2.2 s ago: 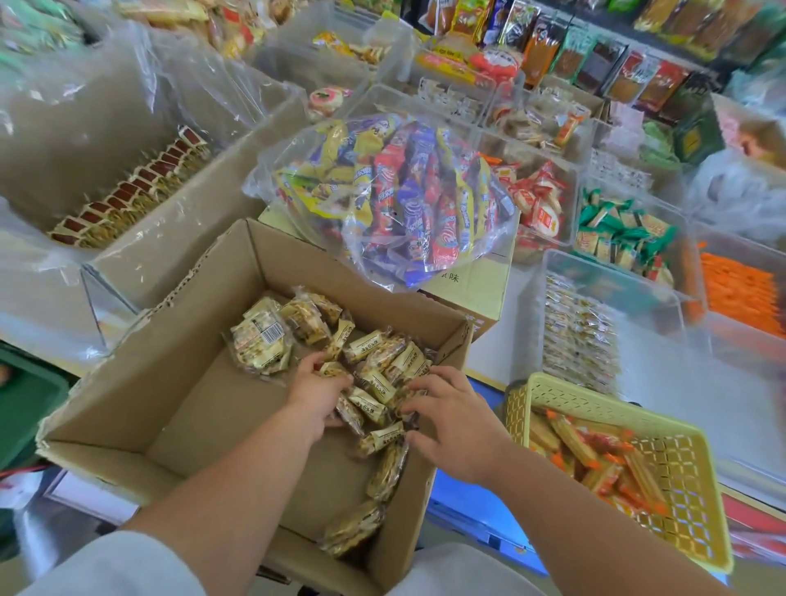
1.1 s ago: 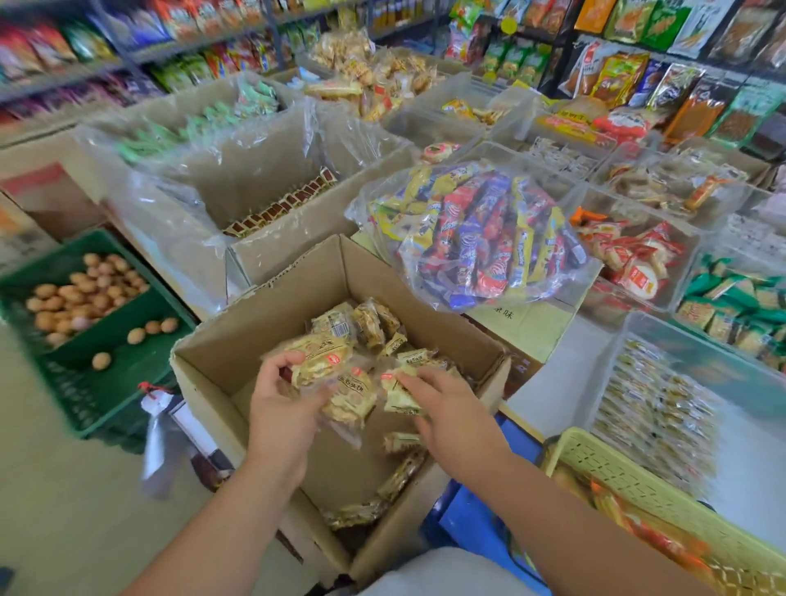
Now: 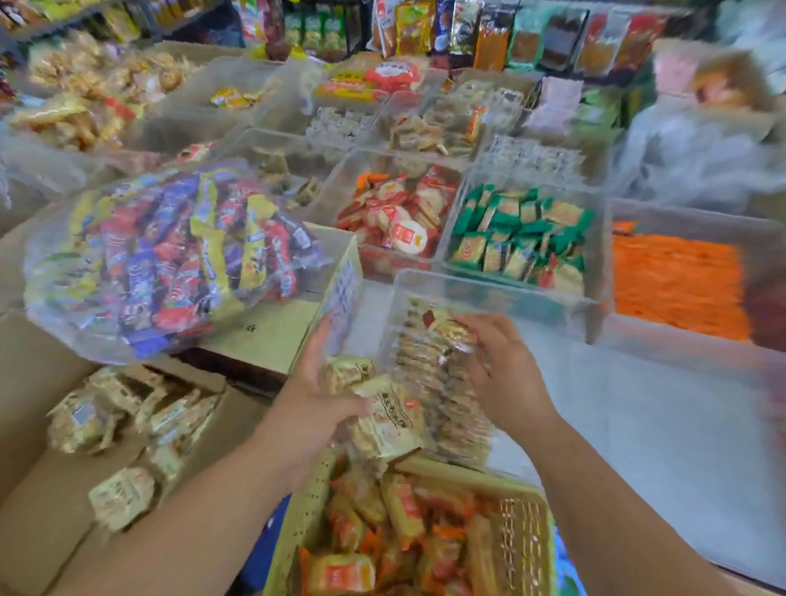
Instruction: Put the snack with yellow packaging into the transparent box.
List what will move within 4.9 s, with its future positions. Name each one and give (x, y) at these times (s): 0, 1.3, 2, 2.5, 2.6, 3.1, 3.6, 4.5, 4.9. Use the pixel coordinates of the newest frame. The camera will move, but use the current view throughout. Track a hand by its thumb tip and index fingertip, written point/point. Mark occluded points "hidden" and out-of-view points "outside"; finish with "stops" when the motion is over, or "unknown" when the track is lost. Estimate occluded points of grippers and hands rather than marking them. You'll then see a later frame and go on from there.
yellow snack packet: (450, 329) (466, 308) (475, 312) stops
yellow snack packet: (386, 418) (390, 426) (392, 430) (397, 428) (399, 427) (395, 425) (398, 424) (460, 446) (525, 437)
yellow snack packet: (348, 374) (360, 393) (371, 392) (382, 387) (384, 387) (380, 387) (381, 389) (397, 461) (388, 452)
left hand: (382, 406)/(340, 314) (374, 421)/(358, 362) (379, 417)/(370, 360) (379, 416)/(381, 359) (381, 416)/(381, 357) (379, 414)/(378, 358) (387, 411)/(378, 355) (397, 421)/(409, 416) (371, 414)/(381, 408)
right hand: (469, 355)/(453, 318) (471, 297)/(486, 327) (524, 313)/(505, 322) (501, 314)/(480, 318) (497, 314)/(480, 319) (518, 337)/(516, 349) (486, 348)/(459, 362) (475, 455)/(463, 415) (533, 433)/(514, 426)

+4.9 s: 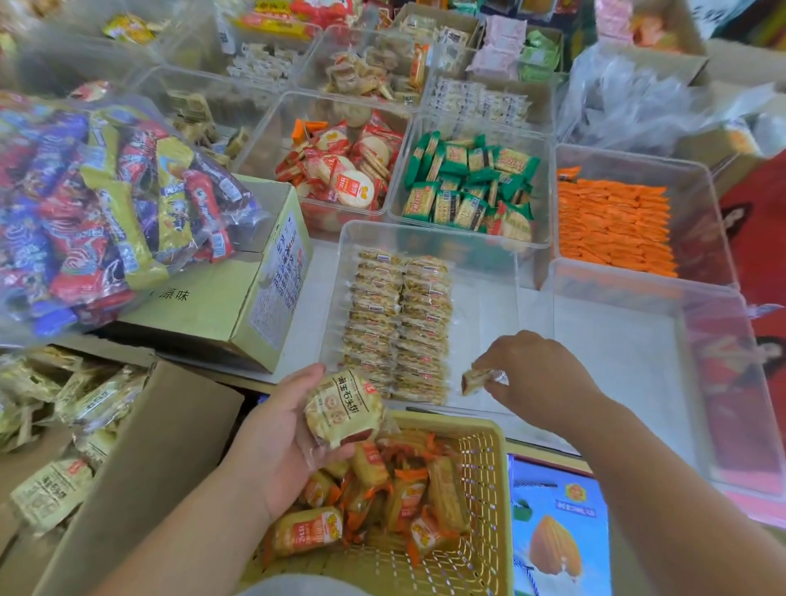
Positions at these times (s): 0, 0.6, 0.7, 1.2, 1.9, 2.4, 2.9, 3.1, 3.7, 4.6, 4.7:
yellow snack packet: (479, 380) (459, 399) (457, 401) (460, 402) stops
yellow snack packet: (344, 409) (344, 410) (346, 409) (372, 378) (485, 371) (462, 390) (457, 393) hidden hidden hidden hidden
yellow snack packet: hidden hidden hidden hidden hidden hidden hidden hidden (25, 545) (109, 515) (105, 516)
left hand: (323, 373)/(334, 366) (327, 373)/(336, 359) (327, 373)/(338, 358) (354, 367)/(362, 342) (384, 405)/(329, 338) (384, 406)/(327, 338) (371, 410)/(331, 344) (305, 443)/(290, 394) (6, 538)/outside (114, 563)/(141, 479) (99, 558)/(137, 480)
right hand: (486, 376)/(469, 371) (464, 394)/(469, 395) (462, 395)/(470, 399) (414, 399)/(389, 334) (505, 361)/(477, 360) (476, 386)/(478, 392) (460, 385)/(472, 395) (400, 370)/(422, 379) (40, 549)/(59, 514) (67, 518)/(62, 512) (70, 517)/(62, 510)

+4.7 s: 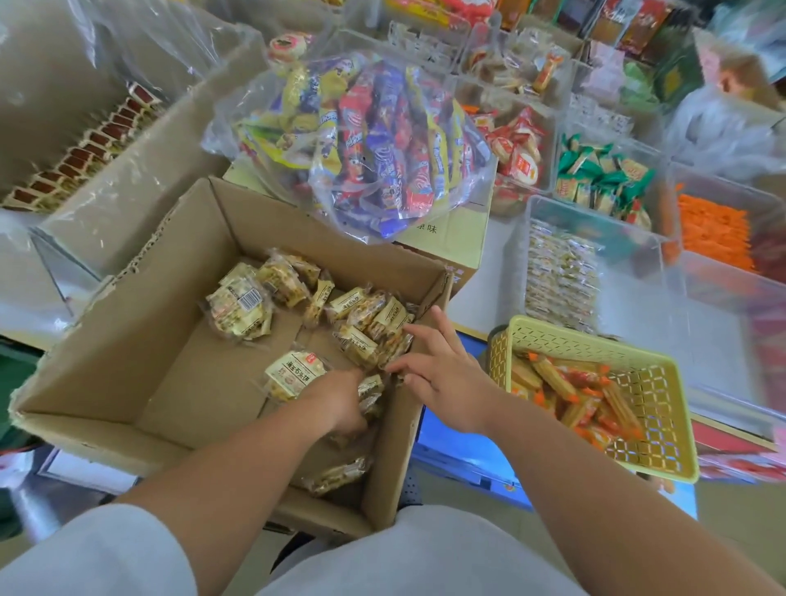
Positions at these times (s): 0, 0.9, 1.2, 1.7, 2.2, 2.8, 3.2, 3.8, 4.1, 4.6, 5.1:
yellow snack packet: (335, 476) (313, 456) (354, 362) (607, 356) (680, 372) (656, 311) (618, 324) (609, 336) (610, 332) (644, 329) (644, 329)
yellow snack packet: (357, 431) (338, 423) (310, 328) (497, 368) (586, 379) (585, 345) (582, 344) (583, 348) (599, 344) (651, 354) (668, 345)
yellow snack packet: (370, 392) (337, 398) (398, 384) (570, 344) (683, 349) (650, 311) (643, 307) (633, 309) (651, 305) (698, 313) (681, 317)
left hand: (358, 425)/(362, 375) (336, 441)/(333, 384) (350, 385)/(332, 333) (582, 380)/(536, 347) (655, 368)/(612, 350) (632, 328)/(595, 320) (624, 329)/(588, 317) (621, 333)/(583, 323) (643, 330)/(595, 318) (678, 331)/(651, 317) (663, 339)/(628, 326)
right hand: (409, 373)/(388, 371) (406, 374)/(387, 369) (401, 355)/(391, 327) (631, 369)/(616, 343) (716, 392)/(722, 371) (683, 314)/(661, 304) (644, 315)/(634, 321) (628, 334)/(636, 340) (624, 333)/(631, 341) (678, 347)/(685, 331) (703, 361)/(727, 356)

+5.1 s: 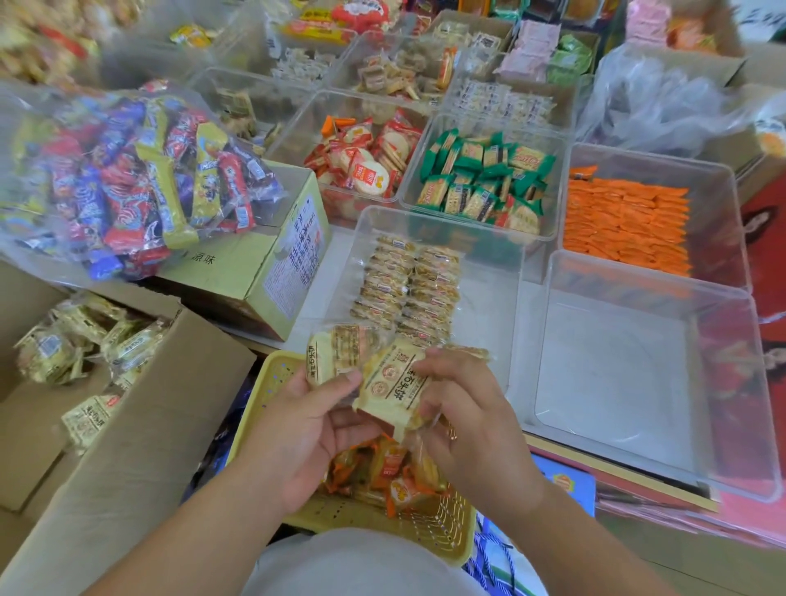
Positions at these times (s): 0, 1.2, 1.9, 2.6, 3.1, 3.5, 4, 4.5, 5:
yellow snack packet: (395, 385) (468, 332) (452, 343) (464, 341) stops
yellow snack packet: (340, 355) (337, 358) (318, 364) (387, 374) (403, 392) (408, 362) (472, 294) (464, 315) (462, 328)
left hand: (361, 380)/(360, 360) (340, 365)/(311, 340) (317, 372)/(285, 353) (366, 405)/(396, 356) (374, 363)/(389, 358) (408, 389)/(389, 372) (384, 355)/(368, 306) (368, 347)/(327, 311) (366, 345)/(329, 310)
right hand: (425, 406)/(426, 403) (500, 325)/(481, 327) (481, 344)/(474, 351) (419, 355)/(404, 353) (435, 388)/(446, 374) (412, 379)/(423, 343) (482, 300)/(474, 282) (486, 316)/(472, 313) (482, 330)/(477, 333)

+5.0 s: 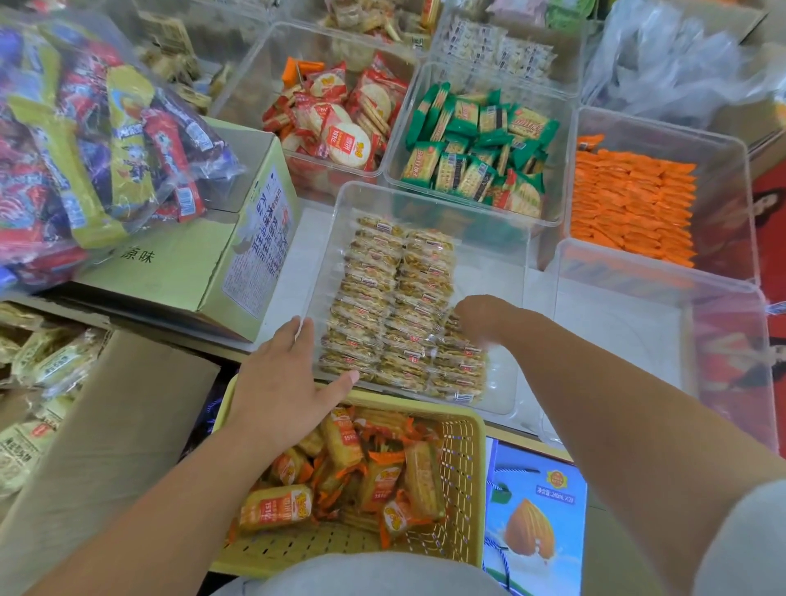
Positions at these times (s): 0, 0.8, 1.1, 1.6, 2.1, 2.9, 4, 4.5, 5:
yellow snack packet: (25, 450) (25, 450) (25, 450) (25, 450) (25, 450) (25, 450) (47, 523) (38, 558) outside
yellow snack packet: outside outside outside outside outside outside (83, 486) (79, 512) outside
left hand: (357, 368)/(306, 315) (282, 463)/(261, 406) (83, 558)/(60, 508) outside outside outside (49, 515)/(78, 449) (42, 551)/(68, 500) outside
right hand: (481, 329)/(473, 330) (382, 382)/(387, 350) (165, 492)/(163, 441) outside outside outside/(18, 501) outside/(9, 498) outside/(16, 502) outside

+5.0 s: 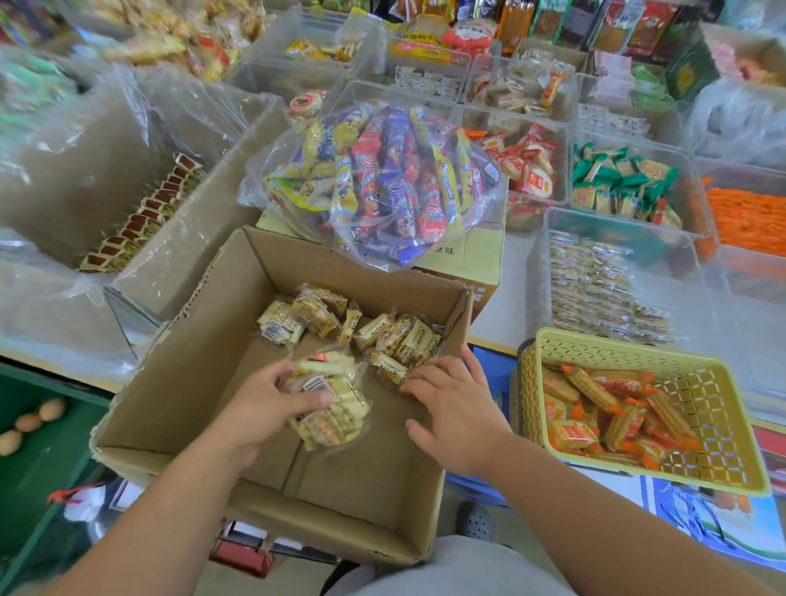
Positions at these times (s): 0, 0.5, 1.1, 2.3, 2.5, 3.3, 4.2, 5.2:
yellow snack packet: (334, 415) (453, 374) (716, 360) (645, 290) (631, 299) hidden (730, 286) (730, 286)
yellow snack packet: (325, 396) (419, 423) (661, 359) (603, 323) (599, 323) (607, 316) (675, 317) (676, 275)
yellow snack packet: (322, 369) (401, 368) hidden hidden hidden hidden (662, 329) (632, 313)
left hand: (338, 407)/(319, 375) (437, 419)/(411, 366) (718, 336)/(669, 331) (639, 293)/(579, 297) (637, 291)/(562, 294) (635, 295)/(594, 294) (693, 300)/(639, 305) (635, 306)/(623, 288)
right hand: (407, 417)/(400, 389) (468, 367)/(452, 314) (734, 360)/(717, 323) (679, 274)/(657, 273) (664, 286)/(649, 284) (646, 281)/(636, 280) (715, 341)/(741, 312) (709, 290)/(693, 266)

